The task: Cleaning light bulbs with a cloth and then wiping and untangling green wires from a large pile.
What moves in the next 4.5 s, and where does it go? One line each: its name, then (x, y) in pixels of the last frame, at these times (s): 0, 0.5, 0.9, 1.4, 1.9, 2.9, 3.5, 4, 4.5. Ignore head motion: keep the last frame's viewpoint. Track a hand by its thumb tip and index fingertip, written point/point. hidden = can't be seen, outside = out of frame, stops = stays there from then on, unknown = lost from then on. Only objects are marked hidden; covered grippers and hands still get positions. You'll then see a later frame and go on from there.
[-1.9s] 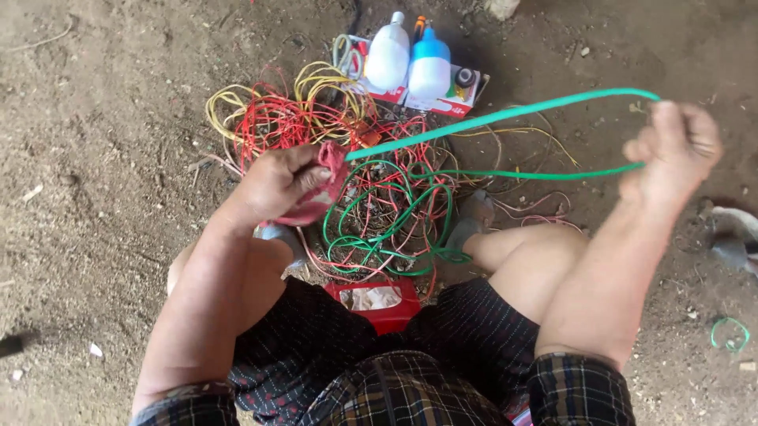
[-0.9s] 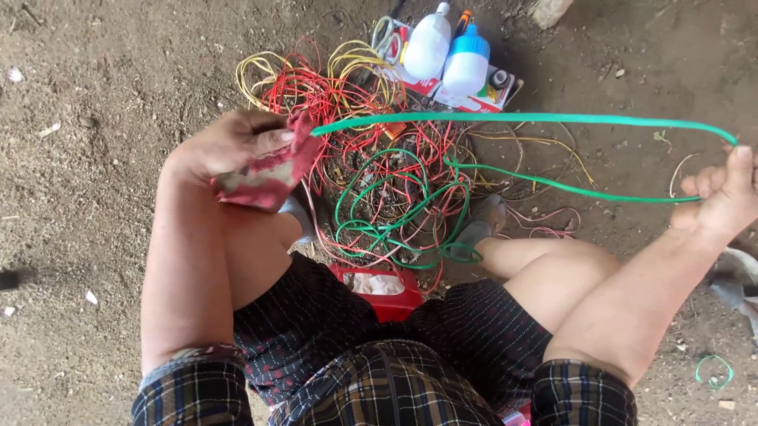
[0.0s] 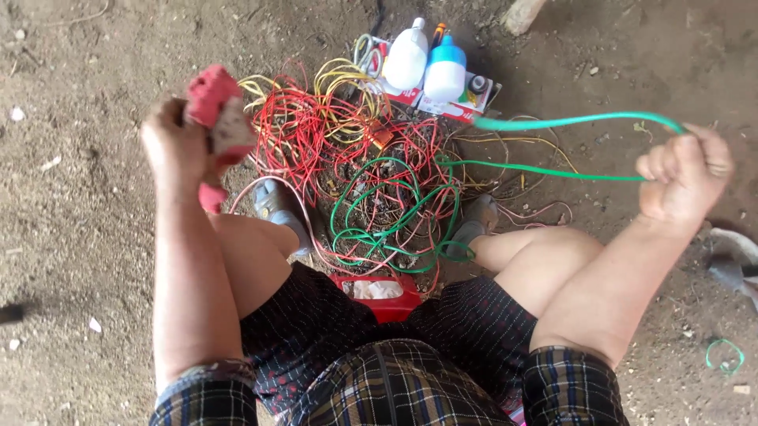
red and beige cloth: (221, 121) (434, 179) (471, 181) (536, 121) (477, 129) (615, 174) (613, 199) (508, 178) (494, 120)
long green wire: (533, 148) (429, 227) (448, 139) (433, 128) (400, 175) (418, 142) (463, 22) (395, 127) (440, 196)
left hand: (184, 116)/(198, 117) (429, 185)/(431, 185) (432, 186)/(418, 141) (383, 164)/(381, 159) (408, 189)/(410, 178) (196, 151)/(190, 152) (183, 96)/(192, 123) (403, 192)/(398, 192) (424, 211)/(419, 232)
right hand: (679, 134)/(684, 134) (434, 220)/(429, 150) (501, 171)/(491, 152) (577, 120)/(543, 130) (412, 179)/(406, 142) (663, 155)/(683, 131) (646, 144)/(673, 133) (428, 215)/(427, 199) (492, 133)/(497, 112)

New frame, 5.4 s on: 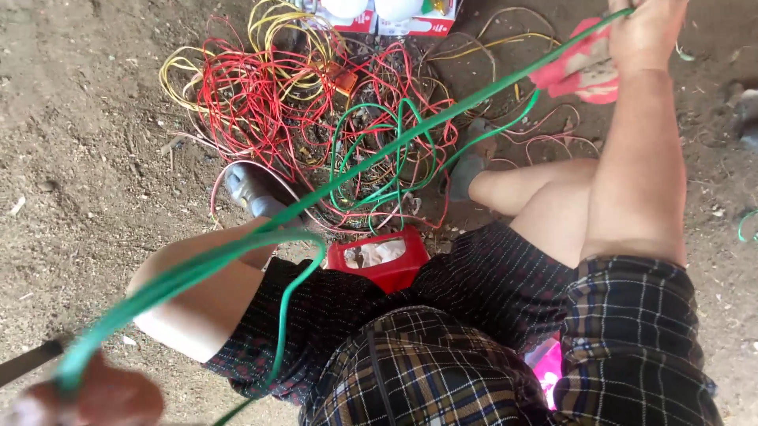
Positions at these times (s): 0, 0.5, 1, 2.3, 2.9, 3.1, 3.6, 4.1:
red and beige cloth: (580, 69) (595, 62) (464, 127) (494, 70) (562, 63) (539, 104) (573, 96) (562, 76)
long green wire: (355, 172) (353, 176) (281, 123) (378, 153) (287, 127) (244, 103) (204, 97) (204, 114)
right hand: outside outside (468, 69)/(482, 28) (514, 22)/outside (538, 49)/(571, 41) (525, 55)/(565, 61) (601, 68)/(600, 58) (603, 55)/(601, 27)

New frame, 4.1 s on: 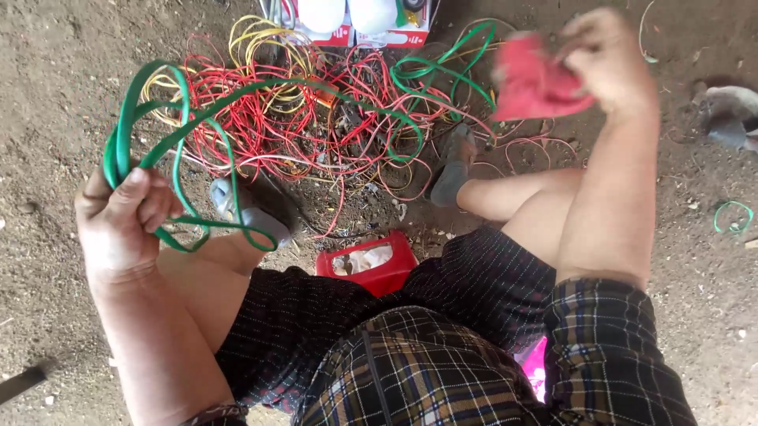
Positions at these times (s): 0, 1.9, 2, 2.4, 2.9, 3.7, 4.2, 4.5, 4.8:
red and beige cloth: (533, 83) (513, 56) (552, 33) (637, 38) (740, 44) (386, 182) (413, 121) (430, 93) (493, 79)
long green wire: (184, 130) (128, 182) (125, 182) (193, 139) (136, 143) (234, 129) (343, 151) (334, 155) (277, 177)
left hand: (141, 171)/(150, 184) (3, 248)/(11, 250) (2, 247)/(10, 248) (13, 220)/(23, 226) outside (287, 135)/(301, 144) (367, 172)/(353, 185) (350, 186)/(346, 199) (224, 188)/(237, 181)
right hand: (569, 62)/(565, 36) (566, 29)/(573, 38) outside/(620, 9) unknown

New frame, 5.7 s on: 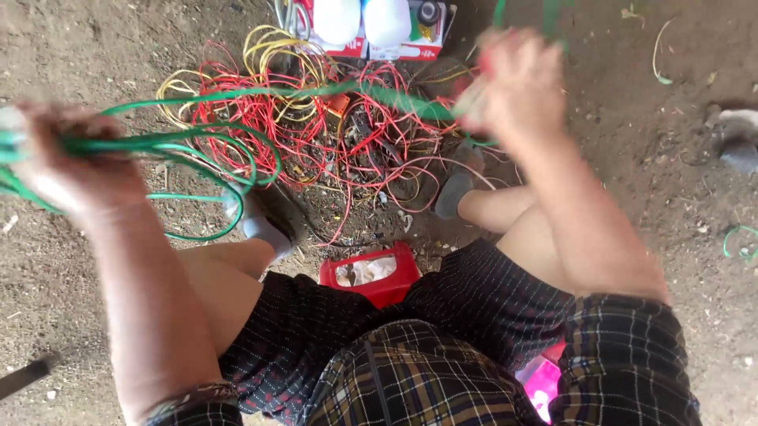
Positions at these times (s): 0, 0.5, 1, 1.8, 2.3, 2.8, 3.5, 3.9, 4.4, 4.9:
red and beige cloth: (471, 85) (384, 192) (441, 112) (547, 89) (552, 109) (395, 182) (445, 107) (480, 122) (496, 99) (432, 124)
long green wire: (166, 144) (344, 188) (366, 212) (161, 181) (88, 194) (202, 148) (331, 198) (230, 176) (122, 195) (111, 187)
left hand: (49, 107)/(36, 117) (364, 192)/(367, 202) (365, 266)/(360, 264) (31, 186)/(59, 166) outside (285, 169)/(301, 179) (338, 240)/(357, 247) (169, 208)/(181, 216) (71, 178)/(58, 173) (14, 136)/(31, 145)
right hand: (482, 97)/(488, 57) (378, 177)/(387, 182) (455, 96)/(457, 90) (560, 61)/(570, 45) (564, 85)/(551, 66) (417, 156)/(396, 132) (469, 105)/(459, 81) (502, 100)/(484, 107) (533, 93)/(533, 92) (444, 143)/(460, 150)

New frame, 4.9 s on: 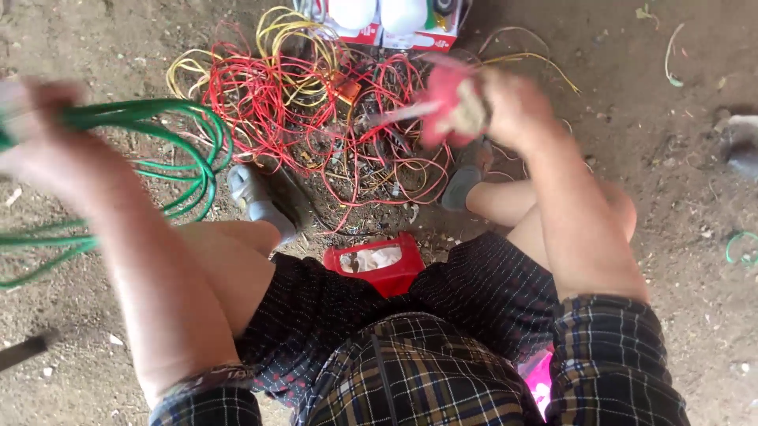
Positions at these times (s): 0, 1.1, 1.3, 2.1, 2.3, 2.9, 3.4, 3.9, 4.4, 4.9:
red and beige cloth: (450, 102) (411, 77) (493, 43) (520, 59) (334, 91) (396, 211) (434, 182) (401, 184) (424, 182) (432, 140)
long green wire: (130, 142) (346, 162) (358, 161) (202, 139) (257, 154) (285, 209) (297, 172) (275, 156) (331, 140) (356, 113)
left hand: (33, 85)/(50, 97) (408, 183)/(393, 188) (389, 190)/(369, 199) (293, 130)/(291, 119) (355, 166)/(357, 156) (307, 203)/(320, 170) (312, 164)/(304, 156) (268, 102)/(248, 111) (313, 120)/(245, 74) (427, 197)/(423, 174)
right hand: (461, 122)/(477, 129) (418, 79)/(440, 76) (519, 18)/(514, 27) (537, 34)/outside (382, 185)/(348, 120) (388, 183)/(383, 145) (437, 138)/(451, 88) (413, 187)/(391, 117) (429, 140)/(409, 107) (475, 77)/(448, 89)

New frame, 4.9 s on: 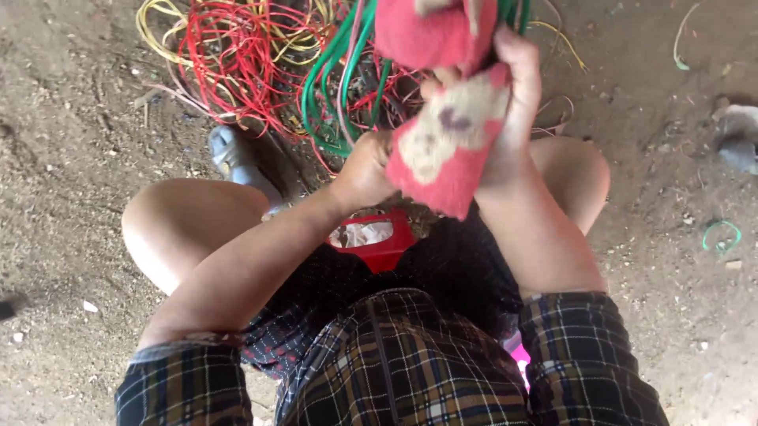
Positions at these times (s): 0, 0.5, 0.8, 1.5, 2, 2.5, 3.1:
red and beige cloth: (444, 106) (406, 107) (491, 69) (541, 64) (293, 58) (233, 56) (392, 79)
long green wire: (361, 65) (415, 40) (463, 49) (498, 65) outside outside outside
left hand: (427, 172)/(424, 147) (409, 157)/(405, 129) (367, 159)/(357, 77) (304, 229)/(300, 177) (312, 270)/(307, 214) (279, 224)/(293, 183) (308, 217)/(313, 173)
right hand: (503, 31)/(468, 45) (423, 56)/(435, 51) (540, 2)/(538, 4) (586, 5)/outside (275, 2)/outside (225, 8)/(237, 6) (406, 54)/(404, 64)

